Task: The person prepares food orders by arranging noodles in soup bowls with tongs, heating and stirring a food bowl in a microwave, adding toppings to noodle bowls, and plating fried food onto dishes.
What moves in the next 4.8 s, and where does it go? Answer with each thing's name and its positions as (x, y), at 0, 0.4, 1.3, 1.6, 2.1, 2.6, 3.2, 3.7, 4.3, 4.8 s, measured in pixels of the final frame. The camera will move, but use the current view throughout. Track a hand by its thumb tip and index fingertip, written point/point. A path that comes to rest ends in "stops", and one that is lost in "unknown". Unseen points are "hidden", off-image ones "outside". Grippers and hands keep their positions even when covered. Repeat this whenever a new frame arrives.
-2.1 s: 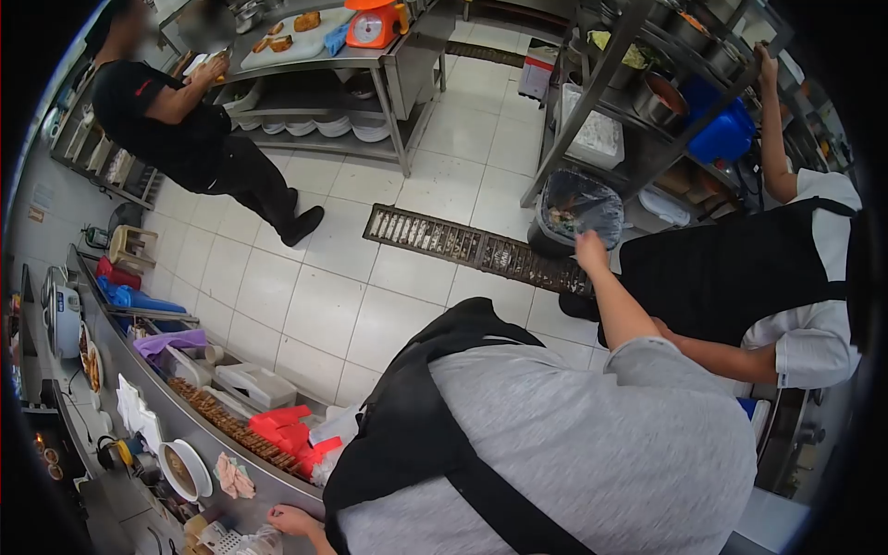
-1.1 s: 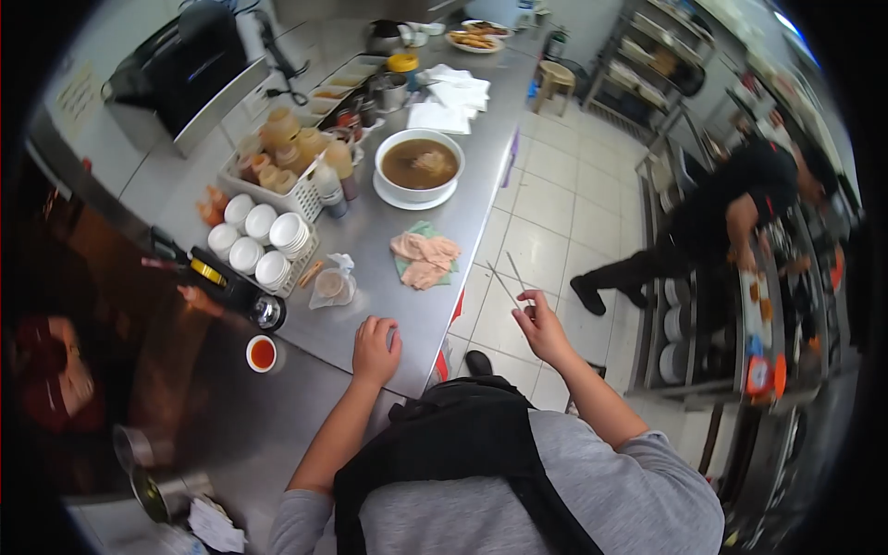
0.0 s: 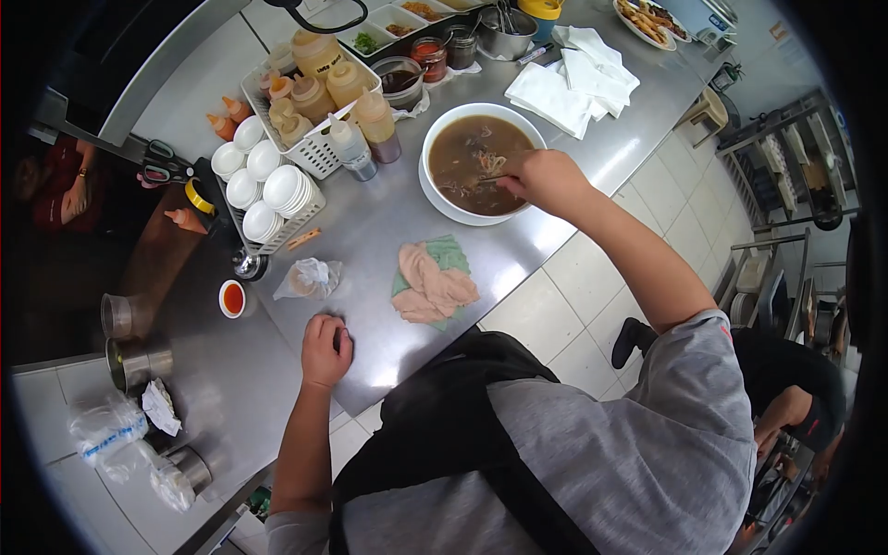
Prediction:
metal tongs: (493, 179) (518, 136) (518, 116) (533, 167) (509, 177) (513, 122) (481, 177) (505, 172) (566, 13) (536, 153)
noodles: (488, 166) (476, 161) (467, 167) (467, 167) (468, 173) (461, 167) (459, 164) (475, 166) (507, 110) (484, 161)
right hand: (508, 182)/(520, 181) (547, 136)/(545, 148) (553, 117)/(551, 97) (553, 164)/(571, 160) (540, 167)/(545, 173) (550, 117)/(556, 115) (503, 187)/(507, 187) (530, 160)/(535, 169) (605, 20)/(601, 40) (563, 149)/(546, 136)

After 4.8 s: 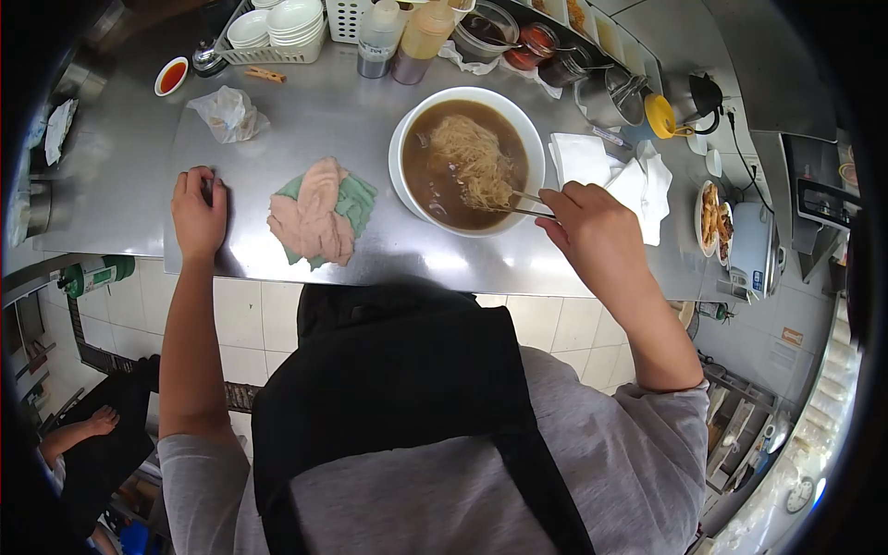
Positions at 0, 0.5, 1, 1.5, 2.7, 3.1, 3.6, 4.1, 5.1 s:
metal tongs: (524, 204) (552, 173) (500, 180) (531, 216) (587, 182) (639, 113) (695, 101) (695, 101) hidden
pink cloth: (312, 218) (312, 218) (312, 218) (312, 218) (312, 218) (312, 218) (312, 218) (312, 218) (559, 178)
left hand: (213, 181)/(208, 177) (215, 180)/(209, 176) (215, 181)/(210, 177) (216, 181)/(210, 176) (214, 182)/(209, 177) (213, 181)/(209, 177) (214, 181)/(208, 178) (241, 202)/(239, 191) (484, 84)/(493, 91)
right hand: (551, 227)/(549, 201) (586, 199)/(586, 175) (523, 209)/(537, 189) (534, 246)/(549, 226) (608, 203)/(569, 214) (673, 134)/(645, 127) (691, 205)/(616, 167) (688, 293)/(554, 258) (564, 172)/(570, 161)

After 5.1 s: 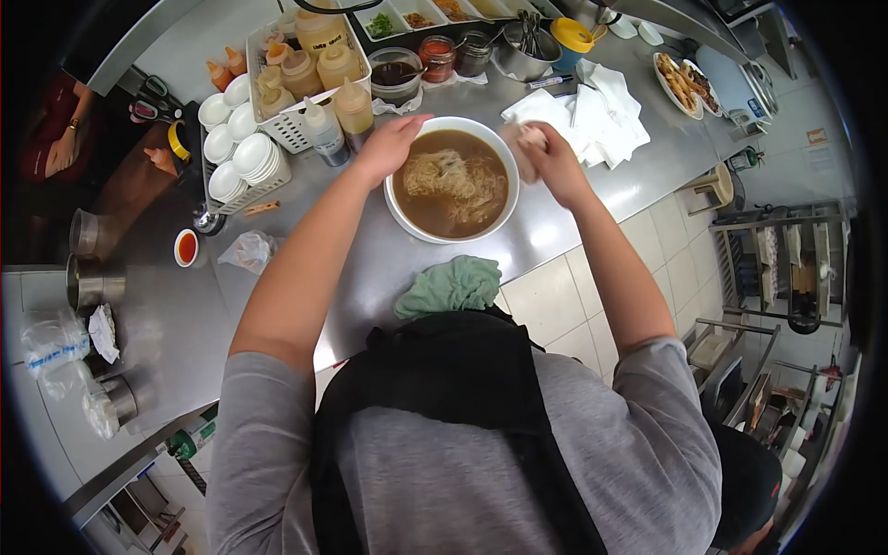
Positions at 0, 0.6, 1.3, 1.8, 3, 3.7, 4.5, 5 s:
white soup bowl: (452, 180) (449, 181) (441, 191) (435, 182) (440, 185) (429, 219) (169, 429) (155, 390)
white underplate: (405, 223) (405, 223) (405, 223) (405, 223) (441, 251) (449, 287) (228, 437) (206, 388)
noodles: (452, 180) (452, 180) (452, 180) (452, 180) (452, 180) (425, 214) (191, 403) (175, 374)
pink cloth: (524, 147) (463, 117) (516, 204) (428, 119) (394, 286) stops
left hand: (418, 119)/(430, 117) (432, 121)/(441, 115) (382, 180)/(385, 163) (409, 128)/(412, 125) (367, 156)/(378, 153) (335, 183)/(348, 171) (149, 382)/(164, 360) (153, 378)/(162, 360)
right hand: (522, 141)/(522, 129) (464, 129)/(452, 112) (508, 185)/(509, 166) (438, 129)/(415, 119) (509, 213)/(503, 205) (501, 166)/(476, 180) (218, 379)/(234, 373) (182, 343)/(196, 331)

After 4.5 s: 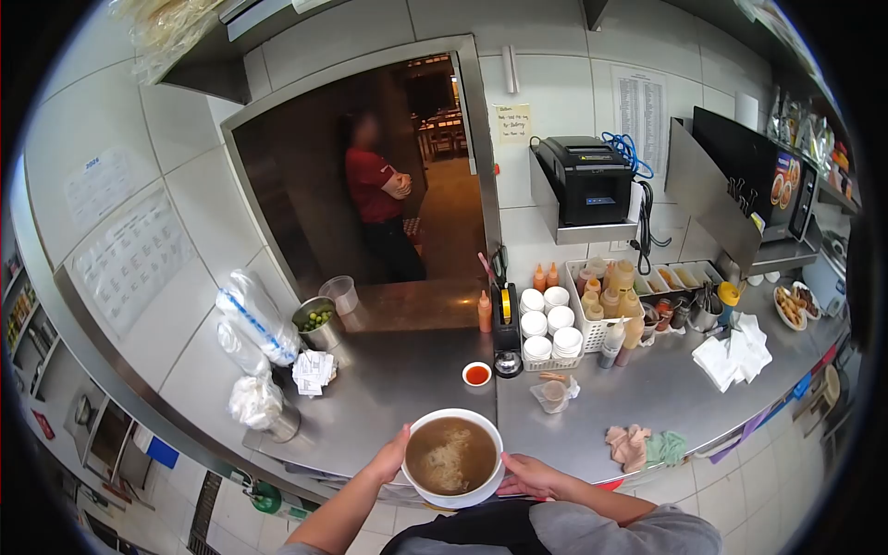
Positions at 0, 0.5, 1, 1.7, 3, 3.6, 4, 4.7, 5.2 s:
white soup bowl: (452, 455) (420, 437) (421, 435) (418, 427) (393, 356) stops
white underplate: (472, 498) (444, 466) (456, 452) (455, 443) (405, 379) stops
noodles: (448, 462) (417, 444) (419, 440) (415, 433) (387, 356) hidden hidden hidden (386, 359)
pink cloth: (627, 445) (627, 445) (627, 445) (627, 445) (627, 445) (627, 445) (627, 445) (627, 445) (621, 417)
green cloth: (666, 447) (666, 447) (666, 447) (666, 447) (666, 447) (666, 447) (666, 447) (666, 447) (634, 376)
wooden clothespin: (552, 376) (552, 376) (552, 376) (571, 393) (438, 365) stops
small orange squeeze bottle: (484, 312) (484, 312) (484, 312) (484, 312) (484, 312) (481, 313) (494, 286) (521, 279) (526, 279)
left hand: (408, 426)/(422, 426) (375, 433)/(388, 430) (372, 433)/(390, 433) (380, 445)/(392, 447) (358, 352)/(369, 360) (487, 311)/(482, 295) (485, 285)/(482, 271) (524, 278)/(518, 270) (525, 453)/(538, 445)
right hand: (503, 453)/(493, 464) (458, 424)/(460, 427) (588, 358)/(585, 353) (572, 389)/(573, 379) (531, 458)/(515, 447) (651, 500)/(626, 522) (682, 407)/(668, 443) (651, 429)/(674, 426) (615, 392)/(626, 387)

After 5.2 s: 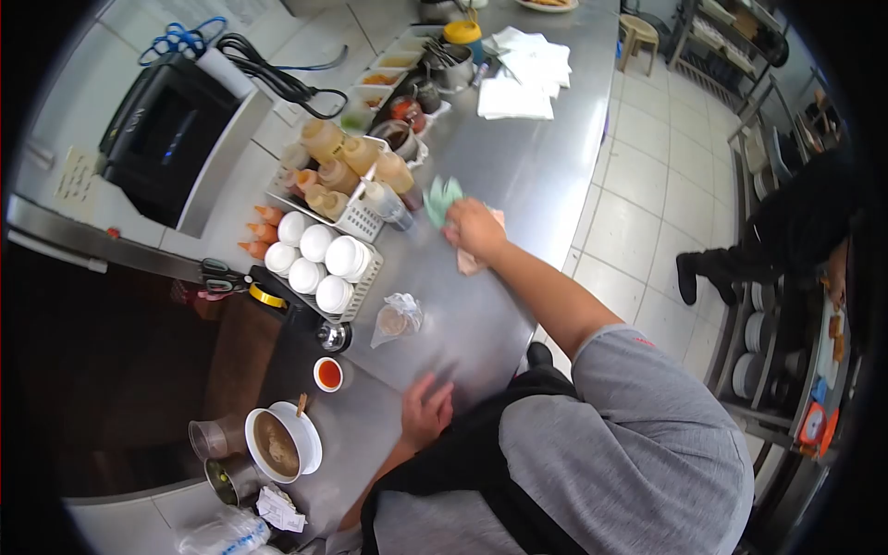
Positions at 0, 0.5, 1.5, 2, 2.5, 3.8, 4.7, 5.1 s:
pink cloth: (479, 247) (465, 342) (469, 379) (468, 380) (469, 378) (466, 379) (457, 384) (457, 384)
green cloth: (444, 201) (443, 325) (439, 342) (438, 345) (438, 347) (435, 348) (425, 363) (425, 363)
left hand: (445, 397)/(445, 384) (420, 423)/(420, 414) unknown
right hand: (445, 238)/(450, 219) (454, 316)/(458, 308) (460, 362)/(461, 354) (461, 365)/(462, 355) (461, 363)/(463, 351) (460, 359)/(461, 347) (416, 393)/(415, 388) (417, 387)/(413, 381)

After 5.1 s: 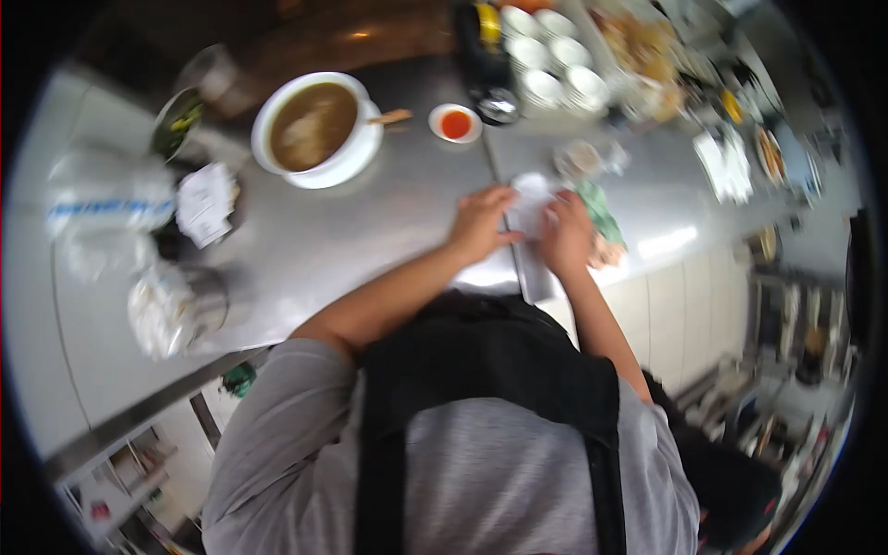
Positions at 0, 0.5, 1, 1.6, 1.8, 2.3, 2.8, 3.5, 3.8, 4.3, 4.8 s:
pink cloth: (605, 250) (633, 265) (638, 270) (634, 265) (631, 265) (622, 261) (615, 252) (590, 244) (590, 244) hidden hidden
green cloth: (598, 211) (606, 221) (614, 224) (614, 222) (613, 221) (611, 220) (607, 220) (599, 217) stops
right hand: (547, 218)/(548, 211) (576, 241)/(580, 234) (580, 246)/(584, 239) (581, 249)/(584, 244) (581, 250)/(584, 245) (583, 250)/(590, 246) (580, 252)/(584, 244) (736, 340)/(738, 339) (790, 284)/(787, 279) (843, 210)/(834, 196) unknown

